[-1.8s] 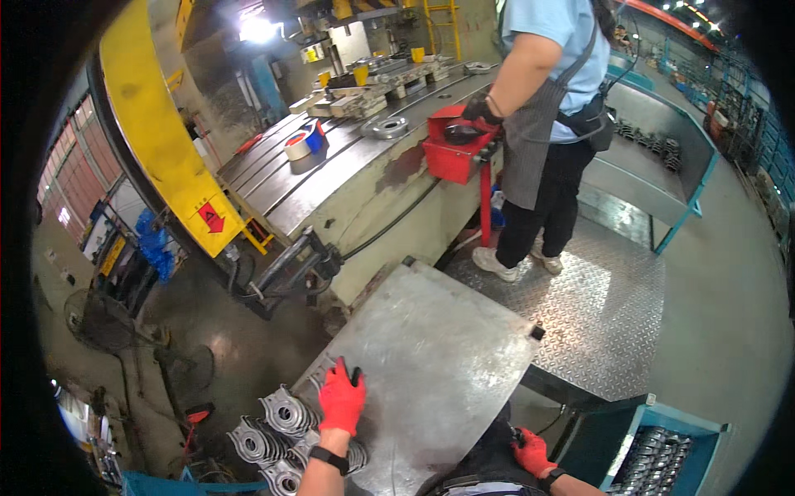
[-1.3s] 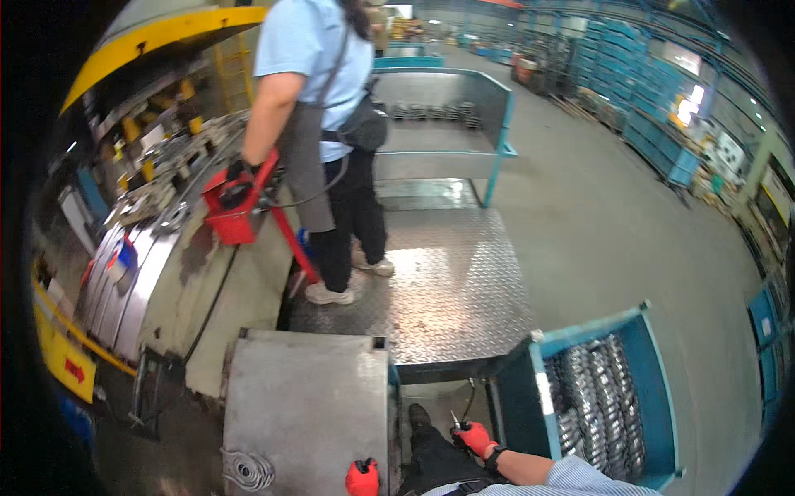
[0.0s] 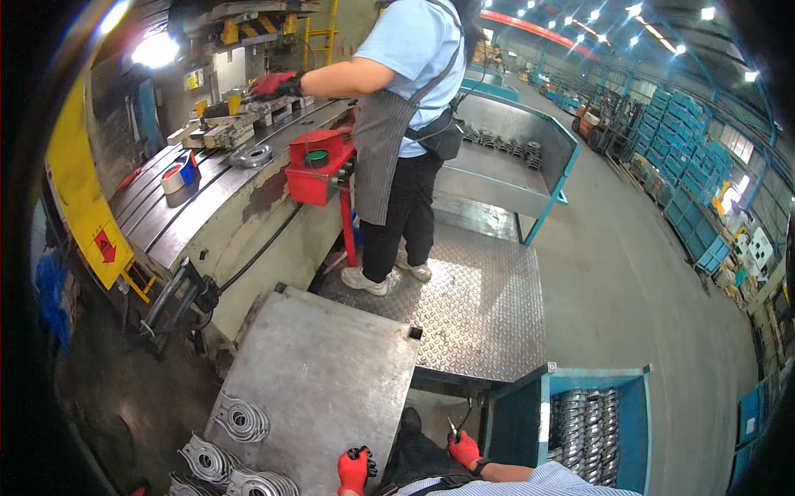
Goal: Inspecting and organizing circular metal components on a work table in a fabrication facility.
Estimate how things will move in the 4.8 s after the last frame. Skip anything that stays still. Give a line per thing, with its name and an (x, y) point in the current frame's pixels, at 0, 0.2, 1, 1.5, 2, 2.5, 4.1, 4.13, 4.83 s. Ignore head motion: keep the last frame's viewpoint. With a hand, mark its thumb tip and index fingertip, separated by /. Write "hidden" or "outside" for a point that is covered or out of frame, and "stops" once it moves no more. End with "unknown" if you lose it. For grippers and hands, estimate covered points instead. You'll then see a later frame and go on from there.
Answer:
handheld deburring tool: (455, 433) (454, 428) (369, 420) (365, 428) (358, 435) (353, 435) (388, 400) (394, 396) (488, 380)
left hand: (365, 450)/(368, 455) (363, 448)/(368, 453) (369, 441)/(377, 439) (367, 439)/(374, 435) (370, 444)/(372, 438) (362, 443)/(360, 434) (332, 395)/(328, 386) (323, 380)/(319, 371) (240, 160)/(228, 151)
right hand: (450, 436)/(455, 437) (449, 432)/(455, 433) (374, 430)/(369, 404) (374, 438)/(368, 406) (365, 445)/(362, 415) (370, 452)/(367, 438) (388, 409)/(388, 402) (394, 406)/(394, 398) (483, 387)/(488, 381)

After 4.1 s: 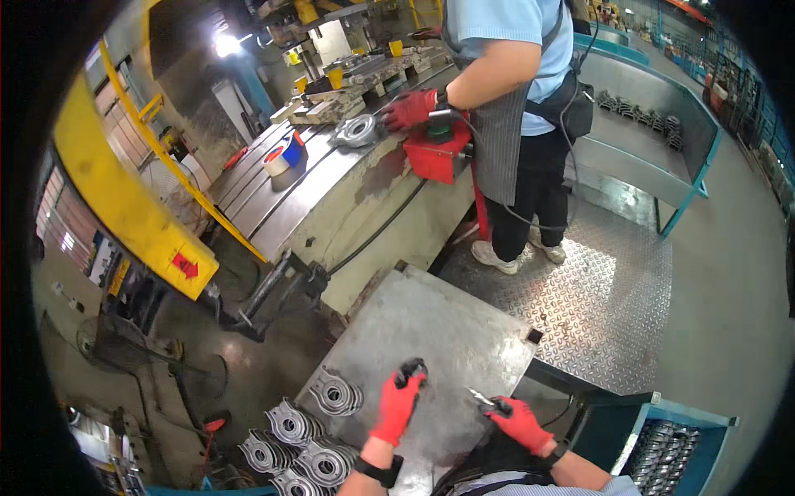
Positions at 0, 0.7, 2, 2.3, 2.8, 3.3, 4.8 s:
handheld deburring tool: (489, 403) (589, 401) (582, 401) (579, 398) (555, 388) (534, 428) (491, 455)
round stamped metal bracket: (358, 126) (353, 126) (433, 349) (432, 371) (461, 388) (454, 401) (450, 435)
round stamped metal bracket: (358, 135) (351, 133) (438, 360) (437, 375) (465, 390) stops
left hand: (420, 381)/(419, 369) (343, 139)/(328, 129) (417, 350)/(420, 342) (425, 382)/(426, 377) (464, 397)/(453, 400) (445, 412)/(444, 415) (448, 445)/(437, 448)
right hand: (485, 415)/(489, 405) (582, 407)/(589, 400) (582, 412)/(583, 404) (570, 405)/(571, 395) (557, 405)/(565, 394) (530, 438)/(527, 423) (493, 464)/(489, 449)

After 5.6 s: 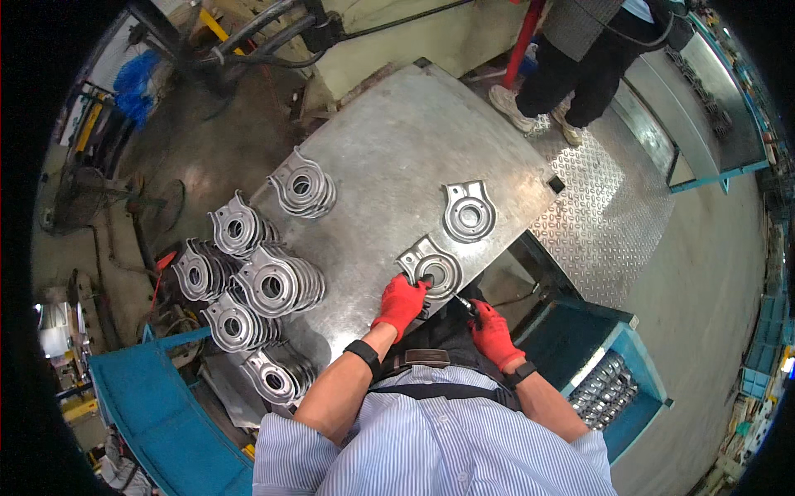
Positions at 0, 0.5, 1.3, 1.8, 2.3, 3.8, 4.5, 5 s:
handheld deburring tool: (472, 310) (506, 307) (512, 306) (513, 318) (477, 312) stops
round stamped metal bracket: (434, 272) (346, 202) (296, 182) stops
round stamped metal bracket: (470, 215) (470, 215) (470, 215) (467, 217) (442, 266) stops
left hand: (427, 283)/(414, 283) (329, 209)/(322, 217) (389, 197)/(366, 184) (459, 222)/(432, 202) (430, 272)/(423, 263) (436, 273)/(418, 265) stops
right hand: (475, 321)/(475, 300) (505, 317)/(505, 297) (508, 314)/(513, 295) (508, 324)/(513, 304) (474, 324)/(477, 303) stops

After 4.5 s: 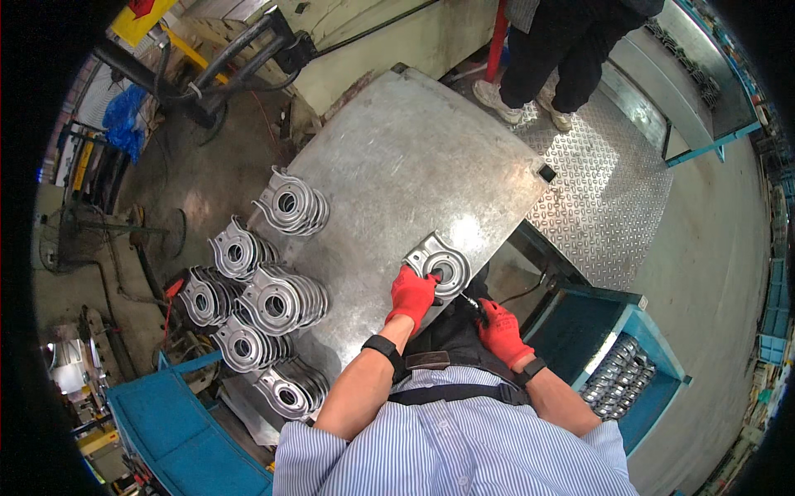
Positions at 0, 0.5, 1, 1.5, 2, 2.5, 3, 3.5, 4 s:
handheld deburring tool: (478, 309) (477, 308) (477, 307) (484, 302) (508, 294) (517, 286) (506, 288) (545, 282) (584, 272)
round stamped metal bracket: (441, 269) (441, 268) (442, 267) (442, 268) (426, 262) (277, 201) (298, 165) (298, 165) (355, 133)
left hand: (434, 274)/(417, 270) (433, 274)/(417, 270) (435, 275)/(415, 268) (434, 276)/(415, 265) (408, 270)/(399, 267) (267, 216)/(263, 219) (282, 211)/(251, 197) (298, 81)/(269, 68) (338, 137)/(295, 138)

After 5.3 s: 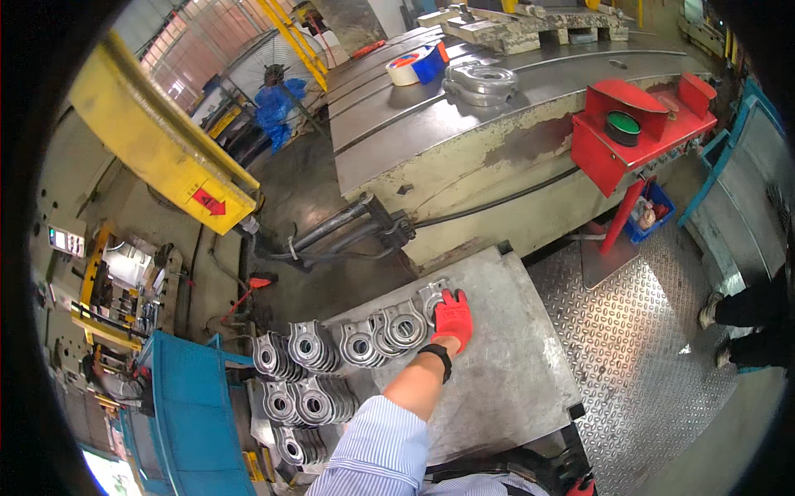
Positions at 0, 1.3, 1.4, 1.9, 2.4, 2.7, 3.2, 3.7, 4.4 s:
handheld deburring tool: (584, 482) (593, 463) (592, 462) hidden hidden hidden hidden hidden (576, 471)
round stamped metal bracket: hidden (391, 337) (391, 337) (395, 334) (391, 330) (387, 327) (392, 331) (417, 322) (417, 322)
round stamped metal bracket: (437, 304) (424, 349) (408, 332) (412, 327) (412, 327) (412, 327) (412, 327) (427, 345) (467, 371)
left hand: (462, 315)/(458, 293) (429, 351)/(423, 345) (417, 334)/(409, 329) (422, 335)/(394, 323) (411, 333)/(399, 328) (398, 323)/(386, 324) (408, 332)/(389, 321) (431, 341)/(422, 321) (472, 374)/(455, 349)
right hand: (577, 478)/(585, 474) (581, 464)/(590, 461) (582, 463)/(592, 460) (580, 464)/(586, 462) (578, 468)/(583, 468) (575, 468)/(581, 466) (577, 465)/(584, 461) (580, 458)/(584, 456) (572, 470)/(581, 468)

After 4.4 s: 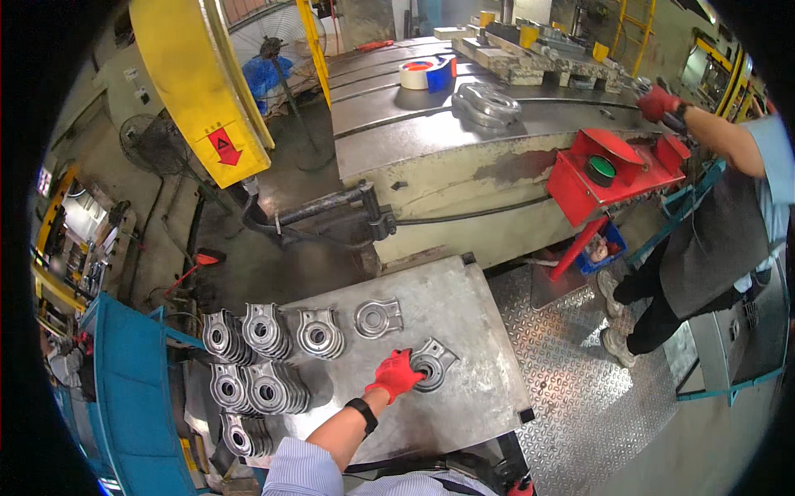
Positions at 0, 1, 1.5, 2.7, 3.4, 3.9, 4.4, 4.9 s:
handheld deburring tool: (520, 477) (506, 488) outside (518, 479) (511, 482) (507, 482) (517, 489) outside
round stamped metal bracket: (430, 367) (380, 316) (375, 313) (366, 324) stops
left hand: (425, 374)/(408, 350) (377, 323)/(381, 296) (370, 315)/(373, 296) (303, 333)/(287, 323) (307, 337)/(301, 337) (311, 319)/(297, 311) (489, 137)/(476, 109) (505, 139)/(505, 98)
right hand: (517, 476)/(525, 475) (498, 482)/(510, 480) (500, 493)/(514, 491) (505, 480)/(520, 477) (500, 479)/(515, 475) (499, 479)/(514, 475) (505, 484)/(517, 482) outside

